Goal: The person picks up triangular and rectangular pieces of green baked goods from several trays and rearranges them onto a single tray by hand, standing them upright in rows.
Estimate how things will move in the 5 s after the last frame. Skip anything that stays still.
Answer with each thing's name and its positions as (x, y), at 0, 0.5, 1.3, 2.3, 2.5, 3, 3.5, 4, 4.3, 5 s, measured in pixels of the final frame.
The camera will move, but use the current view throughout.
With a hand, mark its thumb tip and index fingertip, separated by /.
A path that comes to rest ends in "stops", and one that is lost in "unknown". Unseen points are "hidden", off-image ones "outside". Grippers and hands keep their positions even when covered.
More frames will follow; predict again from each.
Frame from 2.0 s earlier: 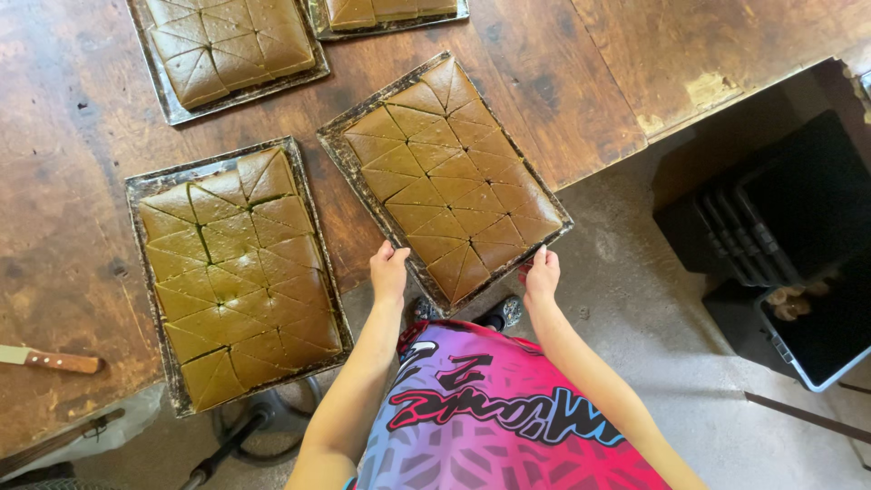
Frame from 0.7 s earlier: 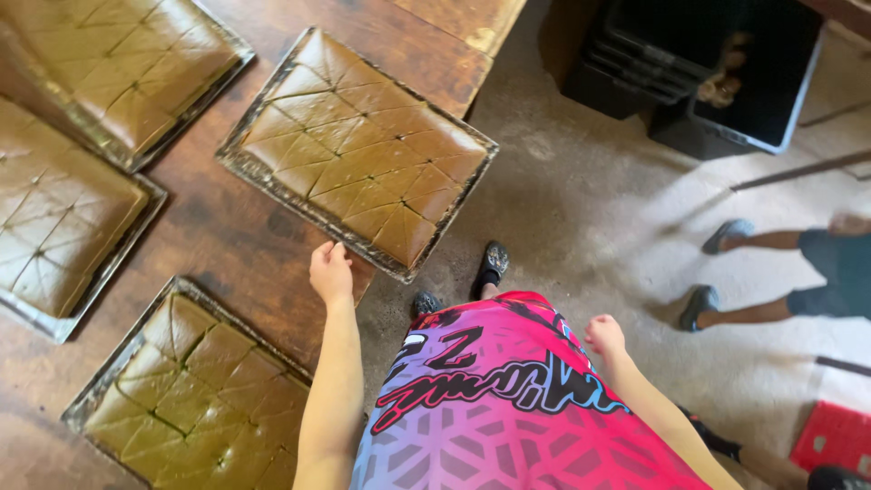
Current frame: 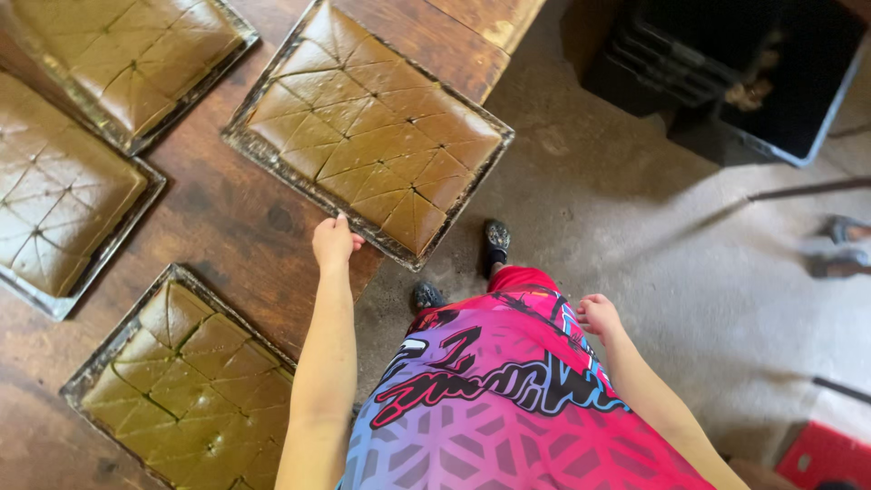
metal baking tray of cake: (367, 132) (409, 139) (401, 103) (362, 99) stops
green cake wedge: hidden hidden hidden (303, 108) (312, 95) (312, 96) (302, 91) (291, 88) stops
green cake wedge: hidden hidden hidden (365, 113) (365, 113) (365, 113) (365, 113) (354, 119) (347, 122) (365, 106)
left hand: (342, 212)/(352, 226) (362, 214)/(369, 231) (320, 118)/(306, 103) (320, 137)/(316, 149) (327, 125)/(325, 137) (319, 96)/(302, 103) (307, 98)/(293, 78) (323, 129)/(323, 118) (364, 145)/(355, 147) (353, 159)/(342, 162)
right hand: (578, 296)/(576, 293) (603, 202)/(604, 195) (339, 96)/(320, 76) (323, 69)/(304, 49) (325, 78)/(311, 55) (327, 73)/(314, 54) (321, 74)/(305, 56) (344, 112)/(345, 102) (359, 133)/(351, 113) (372, 105)/(355, 86)

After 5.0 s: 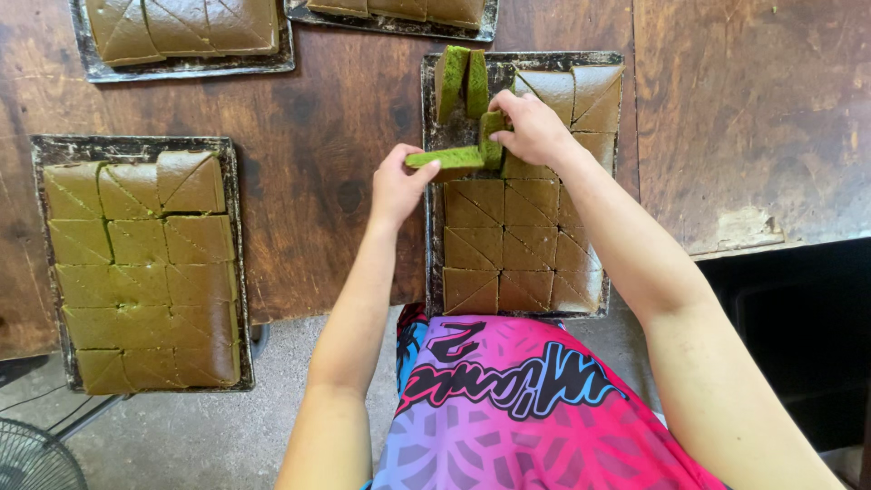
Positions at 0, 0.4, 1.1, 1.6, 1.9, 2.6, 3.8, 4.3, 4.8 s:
green cake wedge: (445, 159) (441, 145) (465, 129) stops
green cake wedge: (463, 212) (463, 212) (469, 206) (473, 202) (463, 206) (462, 181) (452, 177) stops
green cake wedge: (485, 196) (485, 196) (470, 181) (495, 180) (491, 164) (486, 179) (476, 175) stops
green cake wedge: (461, 256) (461, 256) (461, 256) (461, 256) (461, 256) (461, 256) (469, 224) (463, 221) (471, 214)
green cake wedge: (485, 241) (485, 241) (485, 241) (485, 241) (485, 241) (485, 241) (498, 211) (477, 219) (477, 219)
left hand: (436, 165)/(422, 156) (444, 161)/(437, 149) (457, 151)/(443, 98) (463, 221)/(457, 191) (455, 231)/(443, 206) (460, 189)/(456, 159) (468, 244)/(462, 210) (474, 229)/(467, 193) (471, 227)/(469, 190)
right hand: (494, 139)/(496, 109) (487, 137)/(486, 98) (465, 201)/(474, 171) (497, 197)/(493, 171) (498, 174)/(492, 147) (489, 213)/(493, 200) (505, 221)/(499, 201) (480, 271)/(484, 247) (477, 278)/(471, 243)

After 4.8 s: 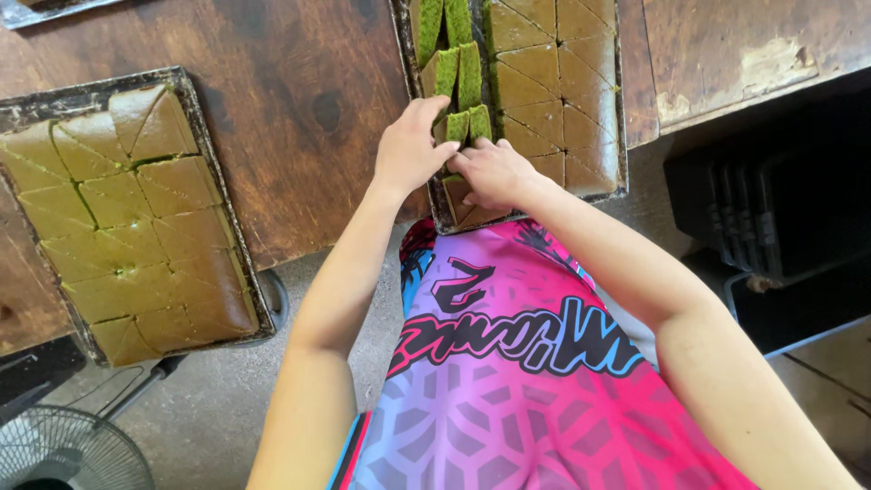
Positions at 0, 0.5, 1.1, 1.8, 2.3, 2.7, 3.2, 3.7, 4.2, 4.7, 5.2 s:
green cake wedge: (453, 131) (424, 139) stops
green cake wedge: (472, 207) (468, 205) (456, 206) (445, 204) (426, 183) stops
green cake wedge: (457, 193) (488, 163) (489, 175) (469, 199) (449, 173) stops
green cake wedge: hidden hidden hidden hidden hidden hidden (480, 13) (480, 13) (487, 27) (493, 38) outside
left hand: (457, 147)/(449, 103) (470, 238)/(451, 218) (438, 207)/(447, 187) (446, 205)/(450, 152) (420, 145)/(404, 95) (461, 12)/outside outside outside outside (488, 38)/(471, 6) outside
right hand: (470, 207)/(459, 169) (501, 170)/(508, 141) (484, 183)/(487, 153) (471, 204)/(471, 165) (496, 181)/(502, 161) outside outside outside (460, 27)/outside outside outside

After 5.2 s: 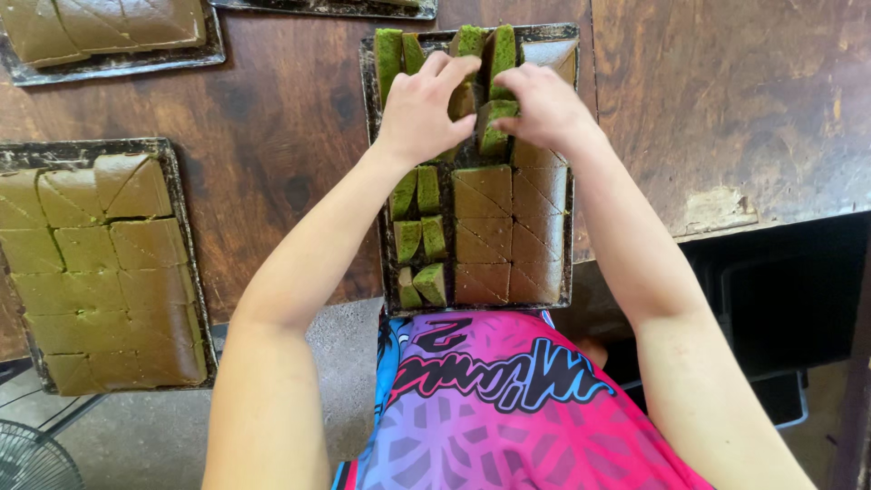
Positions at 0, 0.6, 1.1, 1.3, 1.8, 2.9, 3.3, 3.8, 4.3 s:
green cake wedge: (463, 103) (470, 119) stops
green cake wedge: (472, 201) (479, 200) (485, 200) (488, 199) (472, 162) stops
green cake wedge: (493, 184) (473, 175) (501, 164) (495, 161) (503, 166) stops
green cake wedge: (474, 249) (474, 249) (474, 249) (474, 249) hidden (495, 240) (472, 209) stops
green cake wedge: (494, 233) (494, 233) (494, 233) (494, 233) (471, 226) (503, 205) (500, 222) (505, 211) (505, 211)
green cake wedge: (474, 278) (474, 278) (474, 278) (474, 278) (474, 278) (474, 278) (474, 278) (473, 277) (504, 255)
left hand: (474, 120)/(472, 71) (453, 119)/(456, 103) (483, 225)/(471, 186) (472, 224)/(474, 195) (468, 178)/(471, 144) (474, 262)/(488, 230) (485, 214)/(477, 186) (462, 225)/(466, 198) (485, 287)/(478, 281)
right hand: (499, 122)/(501, 87) (473, 199)/(478, 152) (509, 179)/(499, 140) (504, 176)/(499, 149) (459, 228)/(479, 211) (512, 220)/(504, 195) (509, 258)/(510, 230) (485, 288)/(480, 254) (510, 265)/(504, 238)

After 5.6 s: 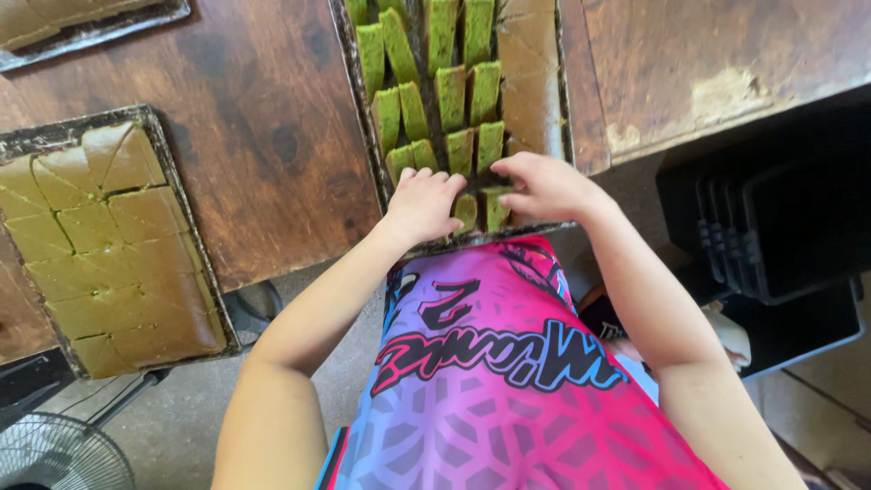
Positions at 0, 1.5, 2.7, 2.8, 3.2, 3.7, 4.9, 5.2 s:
green cake wedge: (464, 212) (469, 195) stops
green cake wedge: (495, 207) (504, 188) stops
green cake wedge: hidden (521, 64) (541, 68) (545, 44) (539, 21) hidden hidden hidden
green cake wedge: hidden (545, 40) (567, 77) (566, 73) (598, 37) (530, 9) outside outside
green cake wedge: hidden (526, 110) (526, 110) (526, 110) (526, 110) (526, 110) (550, 60) (539, 65)
green cake wedge: hidden (550, 86) (550, 86) (550, 86) (550, 86) (550, 86) (593, 103) (637, 52)
left hand: (456, 227)/(458, 187) outside (521, 90)/(532, 51) (522, 83)/(548, 28) (558, 32)/outside (526, 14)/outside (543, 100)/(561, 51) (556, 86)/(541, 24)
right hand: (510, 198)/(500, 167) outside (596, 78)/(600, 72) (594, 75)/(602, 69) (640, 15)/(637, 17) (555, 23)/(552, 44) (603, 120)/(598, 120) (651, 74)/(641, 47)

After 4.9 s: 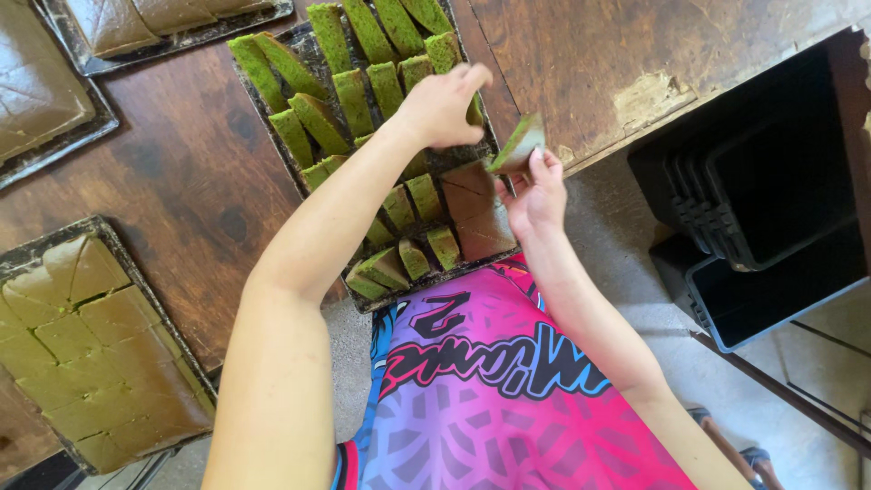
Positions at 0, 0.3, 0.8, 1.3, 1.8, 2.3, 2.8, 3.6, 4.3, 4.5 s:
green cake wedge: (474, 110) (464, 117) (449, 128) (434, 138) (433, 119) stops
green cake wedge: (519, 146) (522, 117) (439, 116) (459, 125) (463, 110) stops
green cake wedge: (465, 207) (465, 207) (465, 207) (465, 207) (469, 204) (493, 171) (474, 171) (449, 171) (465, 176) (465, 176)
green cake wedge: (465, 195) (465, 195) (465, 195) (465, 195) (500, 159) (534, 194) (520, 185) (480, 159) (497, 170) (497, 170)
green cake wedge: hidden hidden (470, 232) (470, 232) (470, 232) (470, 232) (470, 232) (470, 232) (489, 241) (502, 240)
left hand: (478, 146)/(484, 98) (486, 131)/(460, 76) (442, 120)/(427, 95) (428, 145)/(422, 106) (473, 203)/(461, 182) (491, 198)/(503, 153) (497, 202)/(506, 134) (440, 174)/(433, 150) (487, 276)/(483, 275) (498, 275)/(495, 271)
right hand: (541, 151)/(538, 150) (556, 119)/(545, 92) (465, 108)/(487, 76) (472, 147)/(491, 115) (494, 178)/(515, 159) (538, 198)/(548, 197) (553, 163)/(529, 147) (478, 181)/(485, 128) (500, 211)/(518, 199) (527, 200)/(547, 195)

